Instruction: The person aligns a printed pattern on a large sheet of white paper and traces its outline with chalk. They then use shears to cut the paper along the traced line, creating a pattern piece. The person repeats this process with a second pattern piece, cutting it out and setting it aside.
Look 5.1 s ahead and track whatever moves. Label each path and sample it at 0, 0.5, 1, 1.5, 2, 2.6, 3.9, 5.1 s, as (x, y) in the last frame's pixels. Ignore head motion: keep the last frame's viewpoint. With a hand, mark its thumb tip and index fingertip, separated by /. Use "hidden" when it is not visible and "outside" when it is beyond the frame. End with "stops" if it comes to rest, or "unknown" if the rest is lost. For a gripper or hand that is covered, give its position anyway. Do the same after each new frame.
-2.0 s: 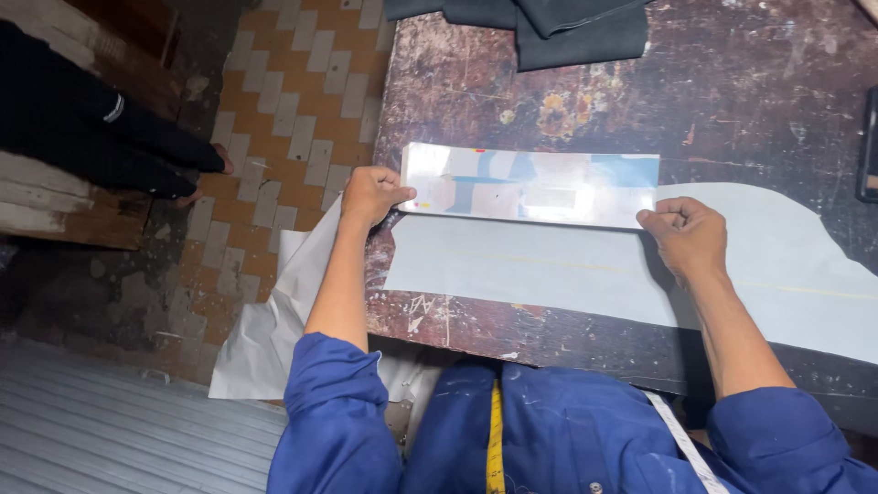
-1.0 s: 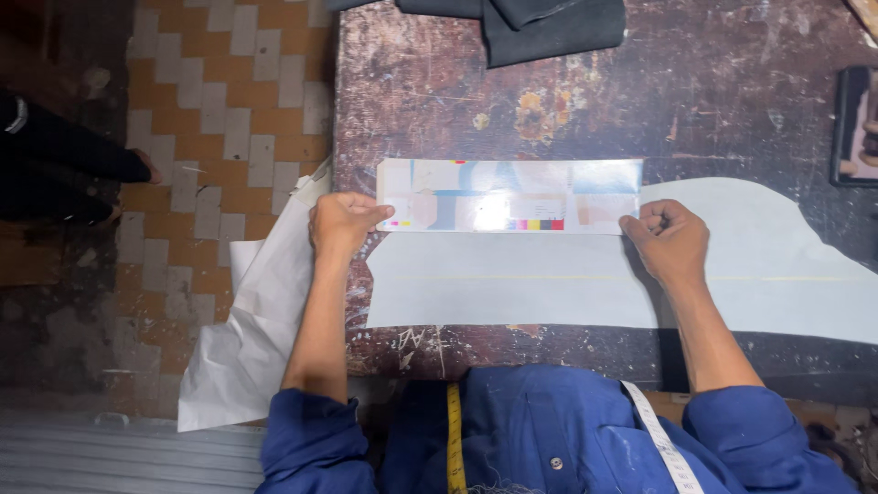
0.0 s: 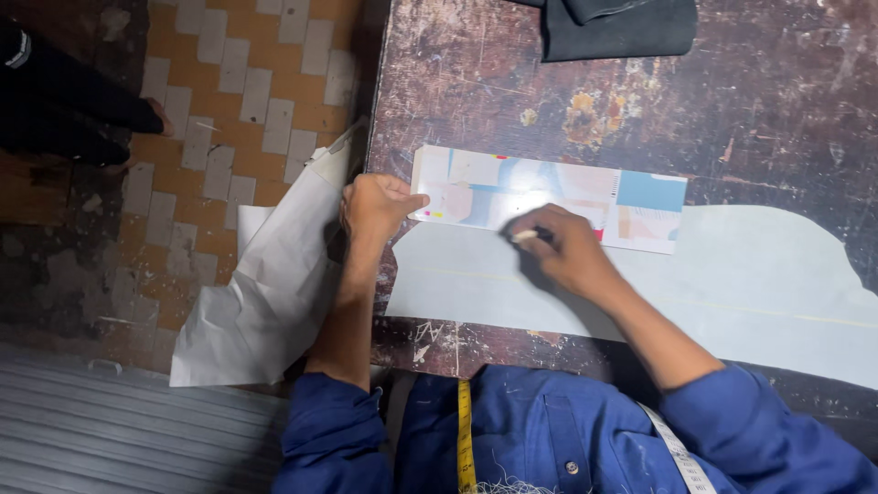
printed card template: (549, 199) (535, 198) (527, 199) (548, 215) (686, 236) stops
tailor's chalk: (524, 236) (410, 216) (553, 243) (692, 270) (839, 297) hidden (816, 301) hidden
left hand: (426, 201)/(407, 196) (416, 202)/(400, 200) (414, 201)/(395, 194) (443, 212)/(425, 201) (574, 239)/(558, 230) stops
right hand: (527, 245)/(515, 234) (428, 223)/(426, 217) (659, 255)/(653, 244) (689, 255)/(692, 262) (825, 280)/(838, 281) (825, 275)/(841, 275) (827, 286)/(831, 282) (805, 291)/(802, 280)

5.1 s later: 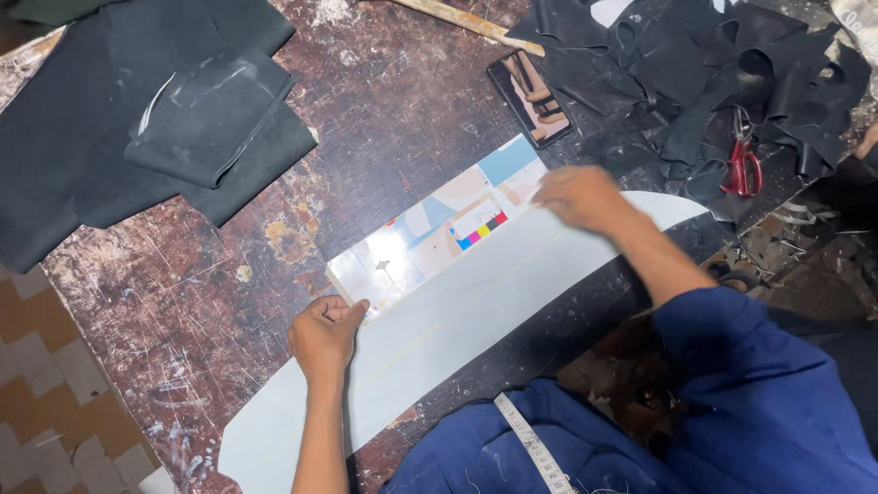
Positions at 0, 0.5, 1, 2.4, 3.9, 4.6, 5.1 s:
printed card template: (439, 231) (315, 238) (458, 191) stops
red-handled shears: (742, 158) (757, 150) (753, 156) (696, 274) (684, 264) (665, 265) (642, 274)
large white sheet: (453, 313) (453, 313) (495, 303) (459, 311) (439, 310) stops
left hand: (364, 306)/(350, 310) (229, 336)/(217, 330) (458, 349)/(447, 342) (369, 395)/(315, 391) (637, 282)/(639, 282) (645, 282)/(645, 283) (645, 284)/(649, 286)
right hand: (545, 202)/(536, 196) (731, 166)/(730, 150) (744, 178)/(759, 160) (701, 293)/(717, 314) (734, 273)/(745, 251) (712, 279)/(727, 254) (691, 291)/(705, 264)

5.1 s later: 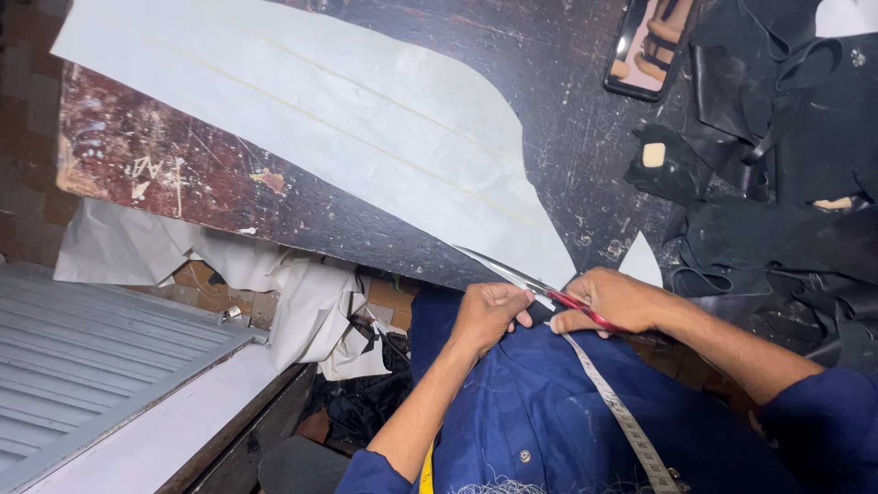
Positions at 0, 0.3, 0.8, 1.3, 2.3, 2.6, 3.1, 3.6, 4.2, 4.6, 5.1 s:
red-handled shears: (543, 288) (531, 282) (485, 263) (628, 270) (577, 260) (575, 247) (556, 234) (518, 213) (449, 177) (410, 156) (382, 140)
large white sheet: (343, 130) (342, 129) (341, 125) (329, 124) (331, 126) (327, 131) (325, 131) (331, 125) (333, 120) (328, 120) (315, 113)
left hand: (532, 294)/(536, 300) (531, 297)/(534, 305) (524, 305)/(531, 302) (536, 300)/(512, 292) (532, 291)/(551, 284) (534, 292)/(550, 283) (535, 290)/(547, 286) (543, 289)/(548, 280) (542, 301)/(553, 272) (532, 307)/(553, 279) (490, 295)/(513, 282)
right hand: (553, 331)/(592, 326) (540, 318)/(580, 316) (494, 301)/(534, 294) (651, 318)/(686, 319) (587, 303)/(618, 299) (582, 296)/(634, 288) (566, 280)/(610, 272) (524, 258)/(573, 244) (455, 216)/(499, 207) (418, 197)/(454, 193) (385, 181)/(428, 171)

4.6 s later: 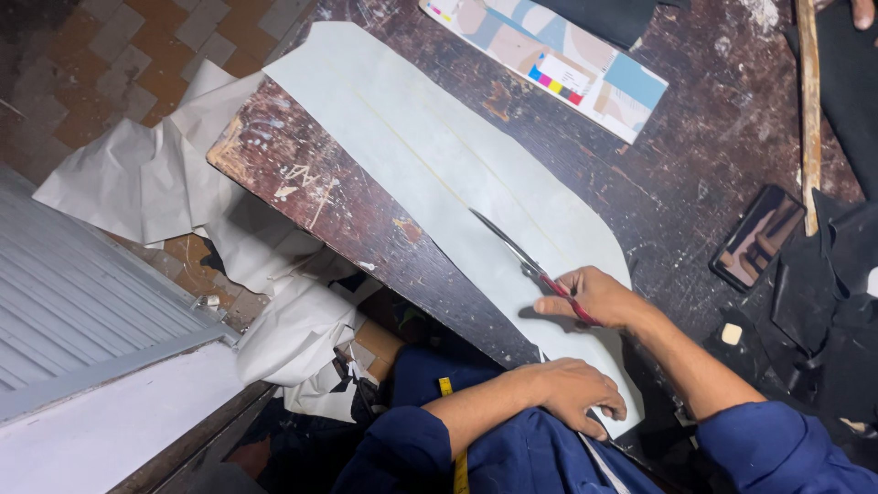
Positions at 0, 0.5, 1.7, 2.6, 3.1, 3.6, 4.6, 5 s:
red-handled shears: (538, 272) (520, 249) (449, 183) (424, 157) (395, 131) (368, 103) (702, 386) (624, 450)
large white sheet: (464, 206) (457, 193) (428, 160) (424, 145) (417, 135) (413, 138) (485, 169) (489, 202)
long white strip: hidden hidden hidden hidden hidden hidden (630, 212) (753, 196)
left hand: (605, 444)/(625, 423) (587, 427)/(602, 419) (431, 230)/(388, 189) (363, 164)/(302, 106) (359, 166)/(300, 105) (358, 160)/(297, 100) (626, 211)/(635, 199) (558, 323)/(562, 321)
right hand: (536, 309)/(563, 316) (513, 286)/(549, 290) (445, 216)/(474, 228) (409, 186)/(447, 198) (380, 159)/(417, 172) (350, 127)/(389, 141) (676, 405)/(670, 427) (619, 486)/outside

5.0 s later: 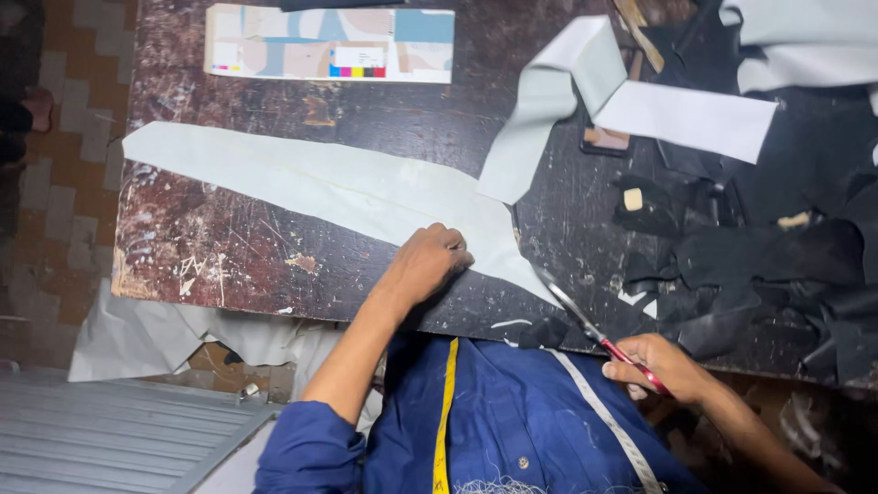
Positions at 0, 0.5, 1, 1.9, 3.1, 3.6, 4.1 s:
red-handled shears: (598, 336) (506, 323) (513, 306) (577, 287) (507, 253) (472, 240) (438, 227)
large white sheet: (350, 192) (340, 198) (336, 197) (341, 208) (337, 209) (333, 206) (325, 212)
left hand: (464, 261)/(468, 257) (459, 265)/(471, 255) (461, 267)/(472, 254) (502, 296)/(500, 286) (499, 302)/(495, 297) stops
right hand: (605, 369)/(621, 380) (491, 346)/(490, 373) (505, 324)/(499, 353) (591, 319)/(622, 312) (521, 288)/(547, 287) (482, 273)/(510, 267) (442, 257)/(474, 254)

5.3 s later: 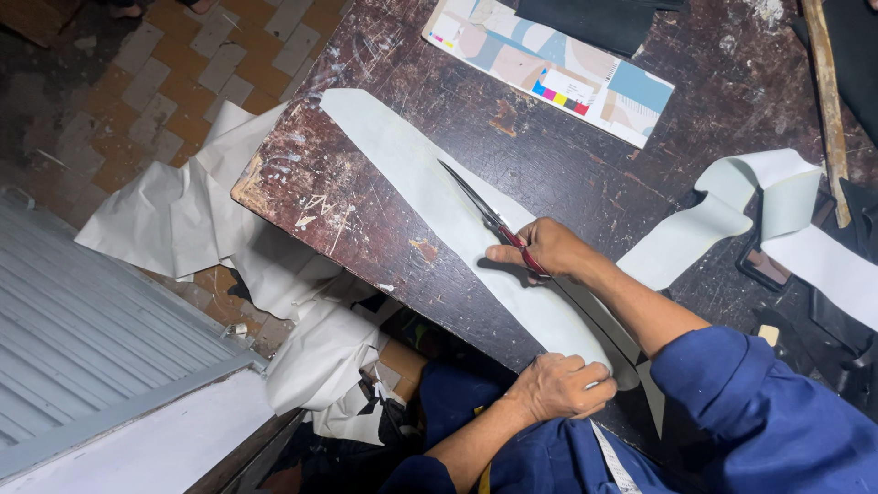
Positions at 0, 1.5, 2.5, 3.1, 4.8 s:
red-handled shears: (501, 226) (485, 201) (535, 226) (561, 178) (548, 184)
large white sheet: (464, 226) (461, 225) (471, 285) (475, 287) (437, 220)
long white strip: (782, 181) (782, 181) (782, 181) (782, 181) (467, 291)
small white end offcut: hidden hidden (478, 162) (533, 110) (530, 116)
left hand: (606, 394)/(601, 387) (514, 300)/(499, 309) (452, 238)/(455, 227) (433, 228)/(431, 195) unknown
right hand: (486, 258)/(518, 267) (473, 225)/(507, 242) (540, 271)/(580, 270) (553, 225)/(566, 202) (621, 371)/(643, 371)

